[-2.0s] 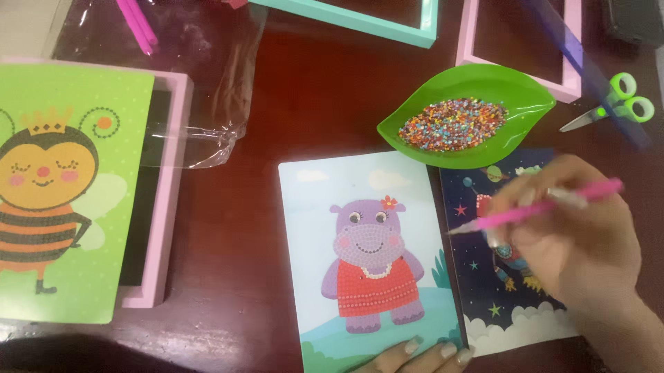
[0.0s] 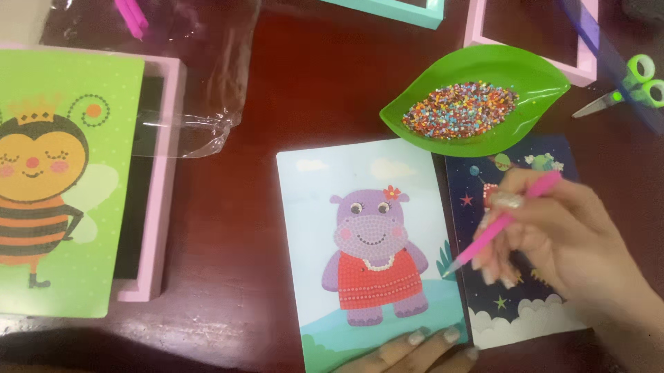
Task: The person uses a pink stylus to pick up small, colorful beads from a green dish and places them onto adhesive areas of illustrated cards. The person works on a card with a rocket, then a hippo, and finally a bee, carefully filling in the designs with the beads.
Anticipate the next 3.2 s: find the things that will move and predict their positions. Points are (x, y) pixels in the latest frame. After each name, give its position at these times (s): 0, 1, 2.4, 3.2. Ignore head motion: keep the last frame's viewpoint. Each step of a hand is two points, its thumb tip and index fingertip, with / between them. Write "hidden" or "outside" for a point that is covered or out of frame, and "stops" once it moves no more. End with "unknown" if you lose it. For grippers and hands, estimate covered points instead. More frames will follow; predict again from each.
pink stylus pen: (502, 223) (493, 238) (502, 255) (515, 278)
right hand: (491, 201)/(503, 234) (479, 219)/(482, 257) (485, 239)/(493, 279) (500, 268)/(486, 288)

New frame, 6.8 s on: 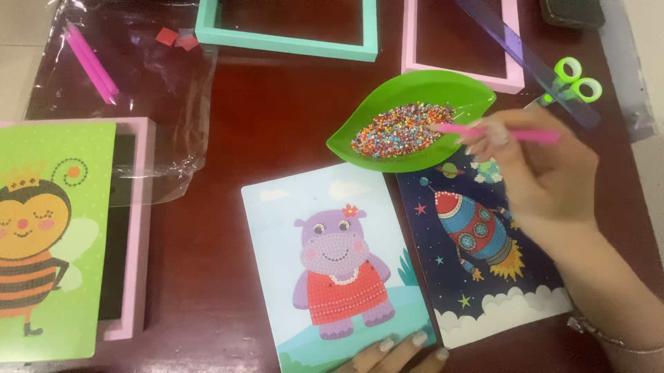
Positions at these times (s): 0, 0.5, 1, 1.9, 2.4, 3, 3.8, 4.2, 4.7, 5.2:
pink stylus pen: (494, 133) (487, 142) (505, 130) (609, 105) (631, 97) (592, 56) (457, 108) (448, 111) stops
green bee card: (33, 240) (33, 240) (33, 240) outside (438, 348) outside (324, 21) (327, 20) stops
right hand: (492, 127)/(474, 127) (485, 141)/(467, 139) (505, 121)/(482, 122) (620, 103)/(580, 93) (642, 96)/(602, 83) (569, 54)/(564, 58) (438, 108)/(440, 108) (425, 114)/(426, 115) (429, 113)/(428, 114) (432, 112)/(429, 111)

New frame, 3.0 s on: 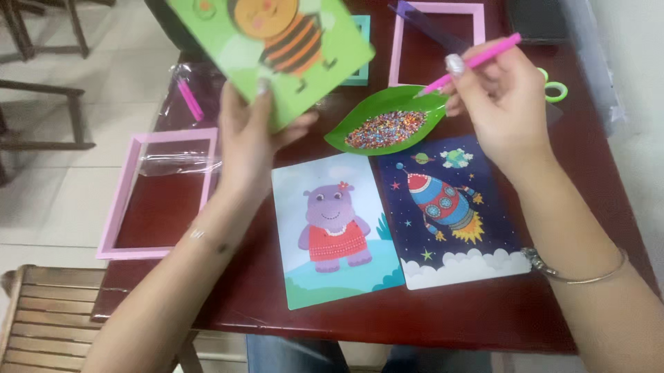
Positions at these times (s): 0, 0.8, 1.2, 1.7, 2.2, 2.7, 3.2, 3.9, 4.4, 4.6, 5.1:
pink stylus pen: (469, 64) (401, 106) (395, 109) (397, 108) (399, 107) (419, 92) (408, 90) (406, 88) (418, 82) (426, 76) (435, 70)
green bee card: (276, 31) (320, 62) (322, 61) (321, 59) (322, 59) (327, 62) (336, 66) (352, 73) (359, 78) (357, 76) (368, 81)
left hand: (264, 83)/(263, 76) (294, 101)/(298, 100) (295, 101)/(300, 100) (294, 100)/(300, 99) (295, 100)/(300, 98) (295, 100)/(302, 99) (304, 101)/(310, 99) (315, 108)/(320, 100) (317, 109)/(322, 98) (316, 108)/(322, 98) (321, 112)/(327, 99)
right hand: (452, 64)/(455, 67) (388, 107)/(393, 108) (379, 111)/(385, 113) (382, 111)/(386, 113) (385, 110)/(388, 111) (415, 83)/(414, 91) (409, 88)/(397, 87) (408, 88)/(398, 86) (425, 77)/(407, 79) (433, 72)/(417, 73) (441, 66)/(428, 65)

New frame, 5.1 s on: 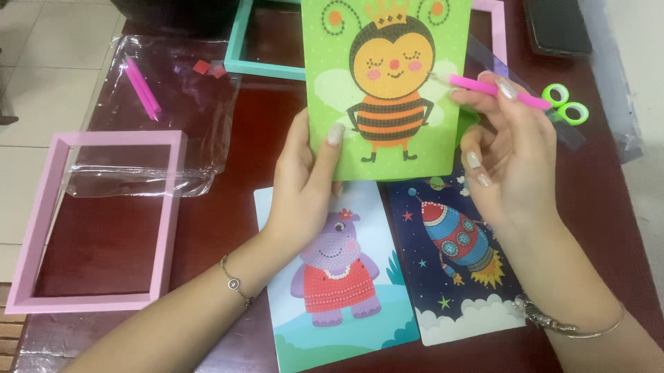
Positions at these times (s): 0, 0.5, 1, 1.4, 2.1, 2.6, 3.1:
pink stylus pen: (489, 89) (482, 98) (475, 107) (473, 108) (477, 102) (474, 108) (471, 110)
right hand: (500, 87)/(478, 81) (495, 97)/(470, 96) (488, 106)/(462, 107) (484, 108)/(466, 109) (492, 101)/(464, 98) (487, 108)/(461, 109) (482, 109)/(460, 112)

